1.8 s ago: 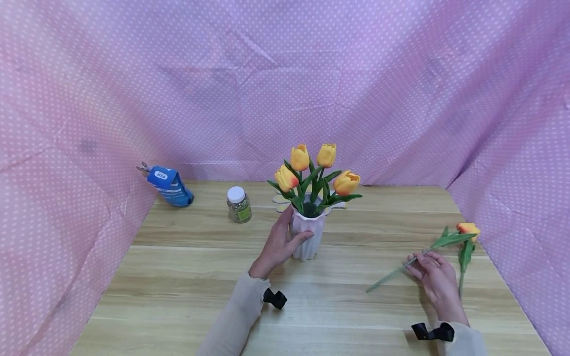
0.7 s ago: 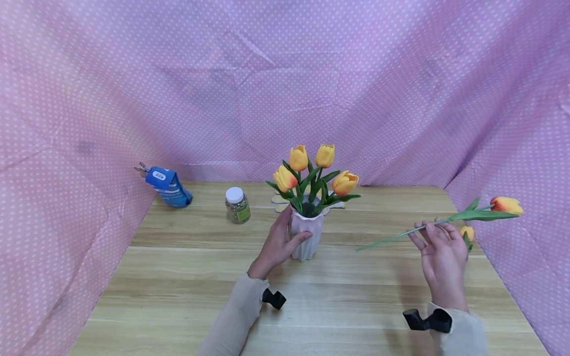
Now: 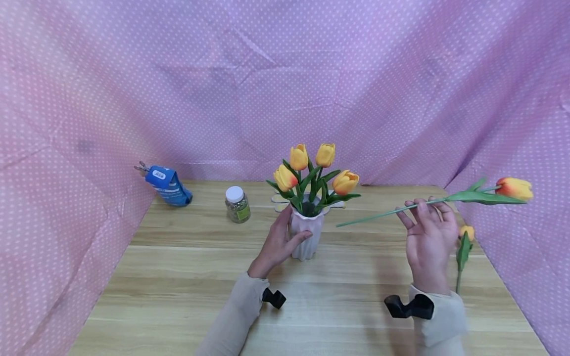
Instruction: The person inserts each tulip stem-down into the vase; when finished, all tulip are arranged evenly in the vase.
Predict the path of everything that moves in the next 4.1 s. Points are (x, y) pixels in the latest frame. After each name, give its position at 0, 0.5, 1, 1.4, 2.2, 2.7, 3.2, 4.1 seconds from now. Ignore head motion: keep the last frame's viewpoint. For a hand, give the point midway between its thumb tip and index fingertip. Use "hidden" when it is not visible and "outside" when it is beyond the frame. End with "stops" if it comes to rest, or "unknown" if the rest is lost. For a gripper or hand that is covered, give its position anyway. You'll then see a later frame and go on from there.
yellow artificial tulip: (457, 198) (452, 187) (441, 186) (429, 189) (389, 190) (366, 190) (334, 199) (334, 199)
right hand: (426, 201) (414, 191) (393, 191) (379, 192) (345, 199) (328, 205) (337, 213) (413, 225)

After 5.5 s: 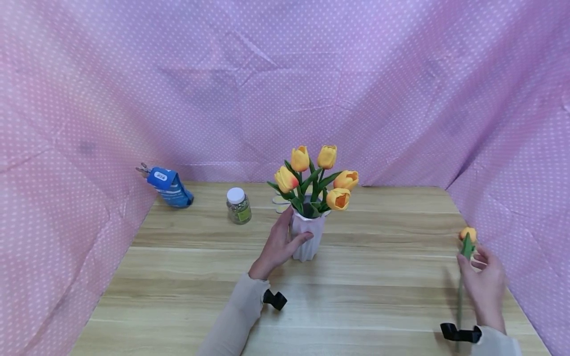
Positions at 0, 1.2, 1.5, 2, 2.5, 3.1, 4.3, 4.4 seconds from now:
yellow-orange artificial tulip: (463, 267) (463, 267) (463, 267) (463, 268) (462, 268) (458, 270) (450, 263) (450, 261)
right hand: (474, 254) (466, 270) (467, 271) (465, 278) (465, 281) (458, 279) (447, 271) (445, 269)

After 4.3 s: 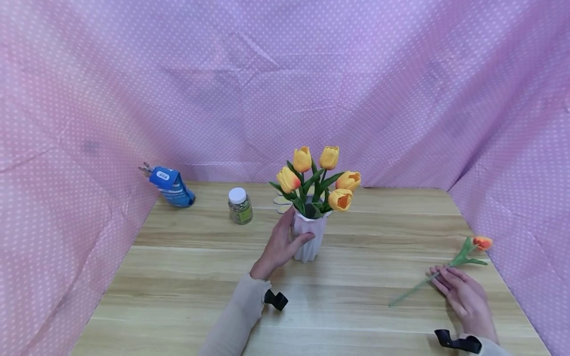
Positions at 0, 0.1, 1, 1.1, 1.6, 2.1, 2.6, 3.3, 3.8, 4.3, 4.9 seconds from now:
yellow-orange artificial tulip: (452, 264) (452, 262) (457, 242) (458, 239) (459, 228) (445, 211) (427, 197) (422, 191) (429, 188) (406, 196) (375, 196)
right hand: (448, 273) (447, 271) (446, 249) (447, 246) (446, 234) (428, 215) (409, 201) (393, 193) (389, 193) (360, 201) (334, 207)

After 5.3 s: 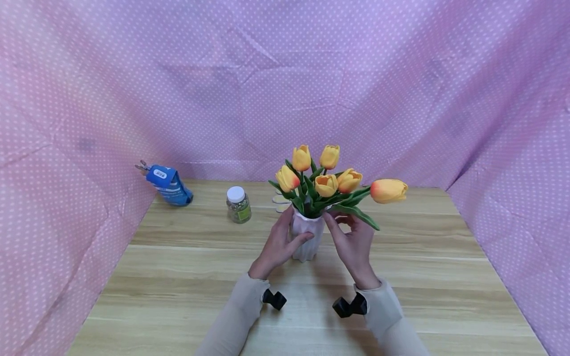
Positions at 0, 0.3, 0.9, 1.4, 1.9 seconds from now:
yellow-orange artificial tulip: (361, 197) (351, 198) (353, 197) (343, 191) (346, 196)
right hand: (327, 209) (336, 217) (343, 221) (336, 216) (339, 222)

